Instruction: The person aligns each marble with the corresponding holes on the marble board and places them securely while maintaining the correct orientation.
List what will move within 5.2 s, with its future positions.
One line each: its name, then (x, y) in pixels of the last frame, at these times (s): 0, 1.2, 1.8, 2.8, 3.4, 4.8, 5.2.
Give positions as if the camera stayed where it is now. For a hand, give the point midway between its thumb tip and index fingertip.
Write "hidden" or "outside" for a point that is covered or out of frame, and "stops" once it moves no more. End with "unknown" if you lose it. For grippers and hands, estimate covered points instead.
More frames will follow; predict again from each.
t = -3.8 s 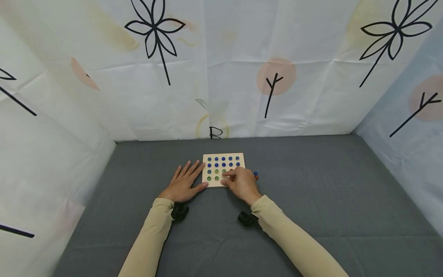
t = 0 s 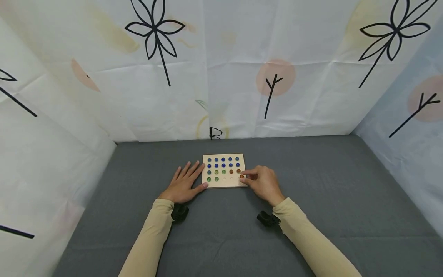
red glass marble: (242, 176) (225, 178) stops
right hand: (239, 178) (222, 179) (222, 180) (221, 179) (226, 178) (253, 176) (254, 176)

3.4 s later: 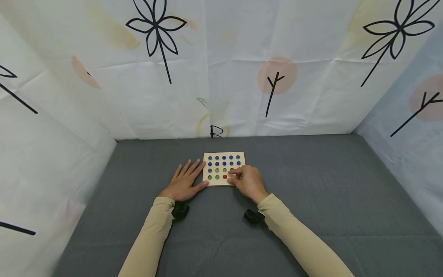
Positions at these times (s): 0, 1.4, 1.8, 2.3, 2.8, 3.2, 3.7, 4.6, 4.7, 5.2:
red glass marble: hidden hidden hidden (257, 176) (258, 177) (258, 178) (255, 175) (238, 176) (237, 176) (235, 176)
right hand: (226, 177) (254, 175) (255, 175) (254, 178) (255, 179) (255, 179) (252, 177) (235, 177) (234, 177) (231, 178)

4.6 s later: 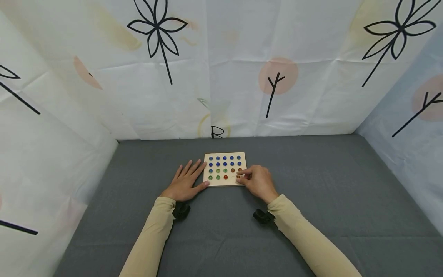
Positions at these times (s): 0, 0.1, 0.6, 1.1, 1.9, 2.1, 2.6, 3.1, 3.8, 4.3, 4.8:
right hand: (235, 177) (235, 177) (232, 178) (230, 178) (230, 177) (231, 178) (243, 174) (258, 168) (261, 170) (261, 170) (254, 172)

